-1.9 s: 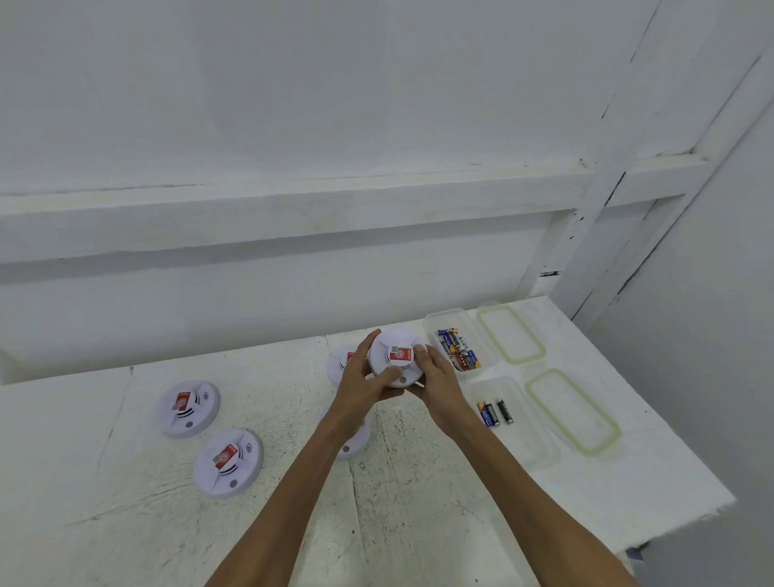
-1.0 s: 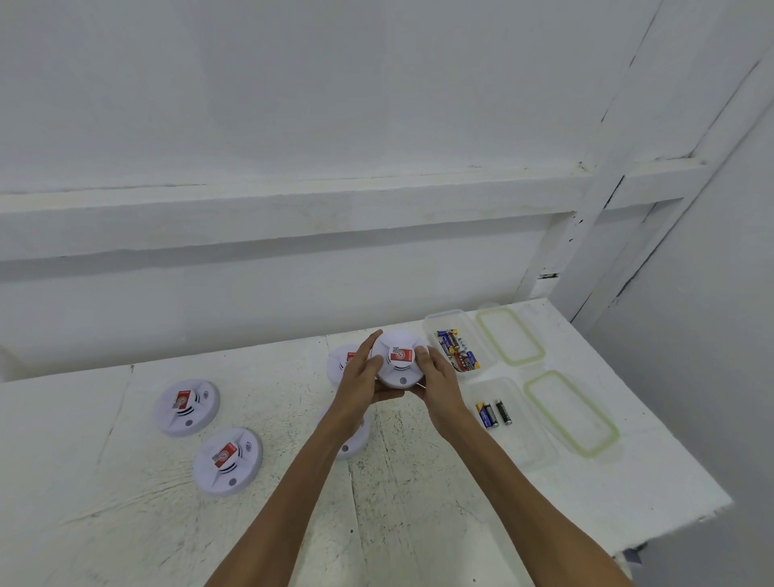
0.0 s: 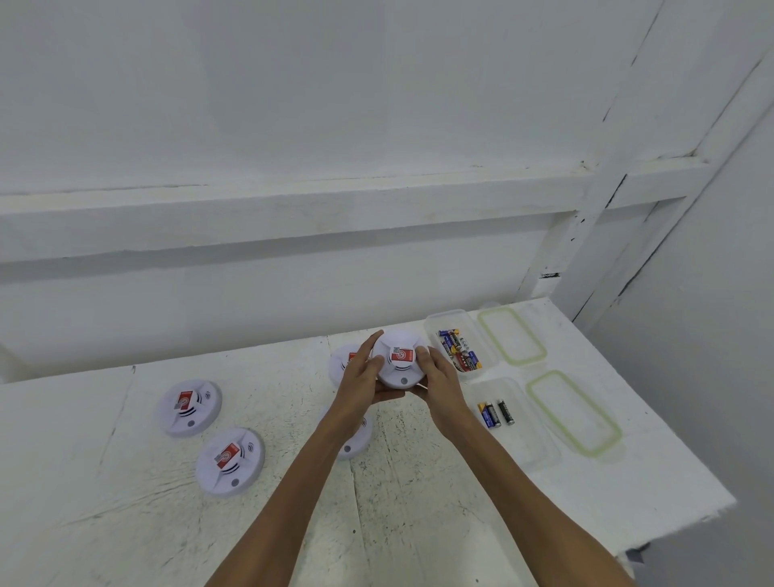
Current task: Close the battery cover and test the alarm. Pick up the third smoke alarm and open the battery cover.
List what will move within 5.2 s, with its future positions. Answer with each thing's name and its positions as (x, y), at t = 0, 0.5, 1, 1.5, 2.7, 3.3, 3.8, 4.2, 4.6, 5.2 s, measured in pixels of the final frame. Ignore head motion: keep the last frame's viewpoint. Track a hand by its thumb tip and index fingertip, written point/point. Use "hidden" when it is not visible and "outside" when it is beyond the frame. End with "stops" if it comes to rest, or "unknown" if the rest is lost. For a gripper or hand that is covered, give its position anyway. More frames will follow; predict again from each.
round white smoke alarm: (399, 358) (399, 359) (400, 359) (399, 359) (288, 370) (281, 380) stops
round white smoke alarm: (346, 366) (346, 366) (346, 366) (346, 366) (346, 366) (346, 366) (346, 366) (343, 364) (353, 353) (396, 391)
left hand: (382, 354)/(379, 337) (382, 355)/(380, 336) (381, 354)/(380, 336) (381, 354)/(380, 337) (267, 372)/(268, 360) (277, 407)/(270, 400) (275, 380)/(261, 360) (327, 370)/(325, 350) (328, 376)/(332, 351) (375, 387)/(377, 367)
right hand: (419, 349)/(405, 348) (419, 351)/(405, 349) (418, 350)/(403, 351) (418, 351)/(403, 351) (318, 374)/(309, 372) (310, 386)/(312, 383) (329, 364)/(316, 361) (369, 376)/(377, 353) (365, 384)/(374, 348) (419, 382)/(414, 392)

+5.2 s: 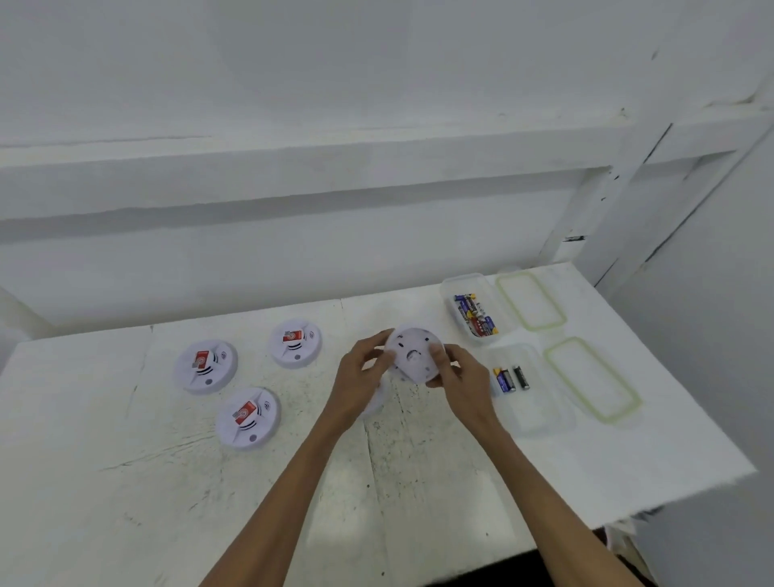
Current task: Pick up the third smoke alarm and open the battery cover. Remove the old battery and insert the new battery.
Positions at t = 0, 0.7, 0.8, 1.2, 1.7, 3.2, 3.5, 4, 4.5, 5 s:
round white smoke alarm: (414, 355) (428, 386) (429, 380) (428, 376) (426, 382) (422, 381) (424, 378) (423, 380) (393, 375) (408, 387)
white battery cover plate: (414, 355) (427, 383) (427, 378) (425, 372) (426, 378) (425, 380) (424, 375) (428, 371) (450, 385) (449, 394)
blue and yellow AA battery: hidden hidden hidden hidden hidden hidden hidden hidden (385, 358) (412, 370)
blue and yellow AA battery: hidden hidden hidden hidden hidden hidden hidden hidden (385, 366) (409, 377)
left hand: (390, 350)/(392, 332) (396, 370)/(420, 366) (395, 367)/(417, 362) (393, 357)/(417, 357) (396, 366)/(416, 358) (398, 368)/(414, 356) (399, 359)/(416, 351) (393, 359)/(423, 359) (375, 360)/(399, 358) (410, 382)/(409, 376)
right hand: (435, 347)/(430, 357) (411, 400)/(443, 372) (411, 393)/(444, 364) (412, 389)/(441, 361) (411, 392)/(442, 366) (415, 399)/(439, 370) (414, 396)/(437, 366) (427, 379)/(436, 373) (460, 396)/(464, 372) (454, 389)/(450, 371)

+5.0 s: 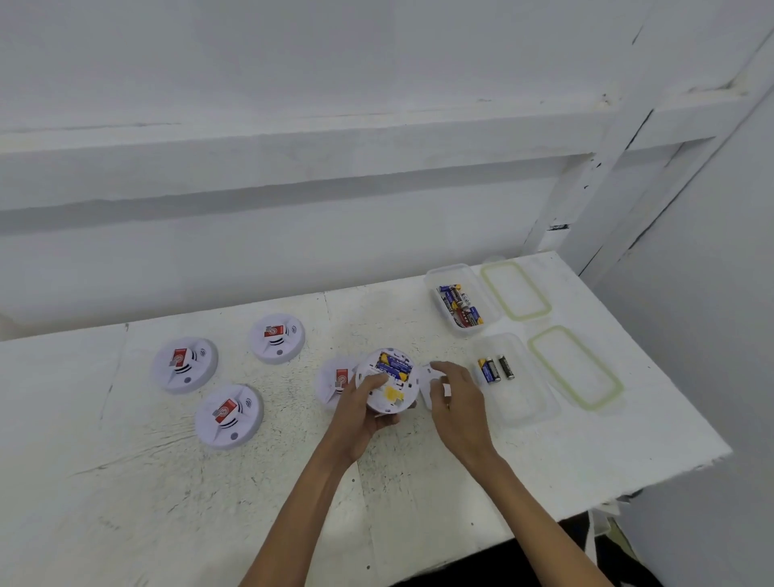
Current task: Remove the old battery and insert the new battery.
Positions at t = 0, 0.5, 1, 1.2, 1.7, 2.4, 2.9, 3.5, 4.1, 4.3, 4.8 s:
round white smoke alarm: (387, 380) (398, 387) (409, 384) (410, 386) (417, 390) (422, 388) (418, 388) (420, 379) (412, 382) stops
blue and yellow AA battery: (395, 362) (412, 373) (425, 381) (428, 383) (434, 383) (503, 350) (494, 360) (491, 362) stops
blue and yellow AA battery: (392, 369) (405, 377) (418, 383) (421, 385) (427, 389) (431, 386) (427, 386) (430, 375) (421, 381) stops
left hand: (393, 374)/(393, 368) (402, 384)/(395, 367) (411, 378)/(404, 367) (414, 379)/(406, 370) (418, 381)/(412, 376) (424, 382)/(416, 374) (419, 383)/(411, 374) (421, 372)/(414, 364) (414, 372)/(411, 367) stops
right hand: (437, 380)/(434, 362) (420, 387)/(419, 359) (430, 379)/(426, 370) (434, 374)/(433, 375) (430, 370)/(441, 370) (504, 352)/(508, 346) (507, 366)/(507, 374) (445, 371)/(445, 359) (428, 392)/(424, 378) (426, 393)/(426, 384) (427, 400)/(427, 385)

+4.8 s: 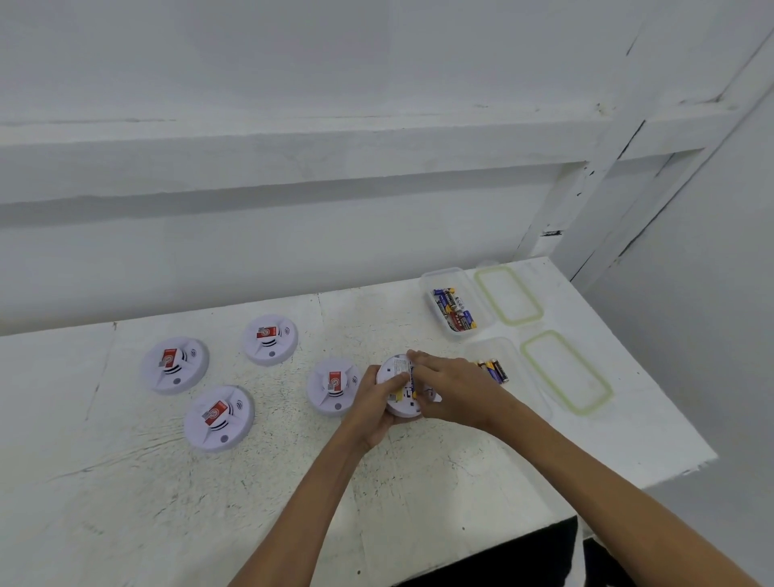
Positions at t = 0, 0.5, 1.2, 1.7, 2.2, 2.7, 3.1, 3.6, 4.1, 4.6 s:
round white smoke alarm: (405, 386) (403, 389) (398, 386) (398, 389) (401, 381) (400, 377) (399, 374) (389, 372) (395, 368) (400, 364)
blue and yellow AA battery: (414, 385) (411, 387) (408, 383) (407, 380) (486, 351) (480, 365) (478, 373) stops
black AA battery: hidden hidden hidden hidden hidden hidden hidden hidden (465, 306) (431, 335)
left hand: (406, 375)/(402, 368) (404, 381)/(402, 372) (399, 377)/(396, 371) (398, 380)/(405, 369) (403, 373)/(400, 363) (403, 368)/(400, 361) (400, 368)/(399, 358) (388, 366)/(388, 354) (394, 361)/(394, 351) (401, 357)/(397, 349)
right hand: (421, 403)/(421, 389) (419, 393)/(413, 380) (405, 401)/(396, 372) (420, 397)/(404, 389) (486, 356)/(487, 349) (484, 373)/(486, 368) (475, 321)/(470, 320) (457, 322)/(446, 319) (454, 305)/(453, 298) (421, 332)/(429, 326)

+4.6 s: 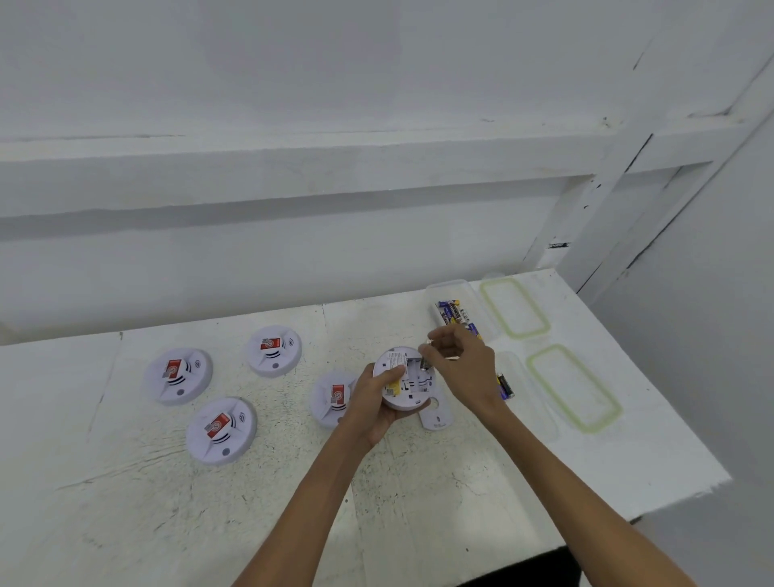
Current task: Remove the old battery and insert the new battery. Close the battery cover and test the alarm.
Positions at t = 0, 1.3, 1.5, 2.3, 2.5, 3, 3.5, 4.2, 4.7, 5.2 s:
round white smoke alarm: (404, 378) (394, 371) (393, 369) (390, 356) (393, 354) (396, 351) (398, 352) (395, 355) (387, 352) (370, 357)
white battery cover plate: (434, 410) (434, 410) (434, 410) (434, 410) (434, 410) (434, 410) (434, 410) (434, 410) (434, 410) (425, 396)
black AA battery: (435, 350) (412, 371) (410, 367) (407, 356) (411, 353) (412, 345) (414, 346) (411, 352) (405, 347) (388, 351)
black AA battery: hidden hidden hidden (458, 300) (455, 298) (404, 344) (405, 345) (403, 353) (397, 348) (380, 353)
left hand: (404, 372)/(401, 363) (391, 365)/(394, 351) (391, 361)/(394, 349) (388, 351)/(390, 340) (393, 349)/(393, 339) (394, 345)/(393, 337) (396, 348)/(398, 338) (393, 351)/(394, 340) (401, 354)/(385, 335) (343, 353)/(368, 343)
right hand: (425, 347)/(433, 340) (466, 319)/(460, 318) (469, 312)/(465, 310) (456, 303)/(456, 295) (443, 304)/(448, 297) (407, 347)/(413, 341) (405, 357)/(415, 327) (412, 351)/(406, 340) (430, 354)/(409, 344) (411, 400)/(434, 377)

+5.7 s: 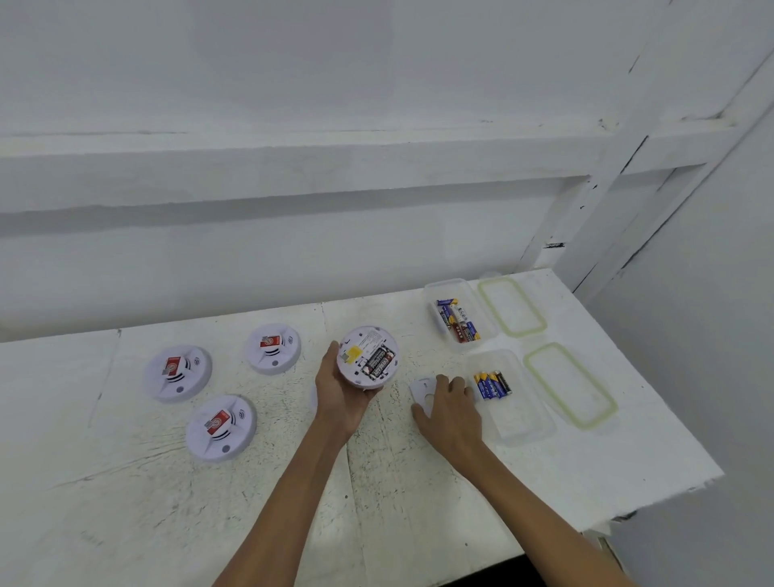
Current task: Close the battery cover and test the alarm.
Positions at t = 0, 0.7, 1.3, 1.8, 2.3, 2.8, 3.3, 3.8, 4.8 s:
round white smoke alarm: (368, 357) (373, 364) (383, 362) (382, 361) (383, 361) (393, 366) stops
white battery cover plate: (426, 395) (421, 363) (385, 360) (383, 359) (385, 360) (395, 364) (402, 365) (400, 363) (401, 370)
left hand: (338, 347)/(366, 341) (345, 355)/(374, 351) (353, 358)/(379, 350) (370, 353)/(377, 347) (375, 357)/(376, 344) (385, 359)/(382, 339) (385, 362)/(385, 341) (383, 357)/(384, 339) (376, 350)/(400, 341)
right hand: (414, 400)/(439, 380) (411, 368)/(430, 358) (372, 375)/(393, 346) (374, 375)/(395, 340) (415, 354)/(398, 359) (416, 364)/(398, 362) (422, 365)/(405, 360) (419, 363)/(404, 353) (382, 380)/(409, 348)

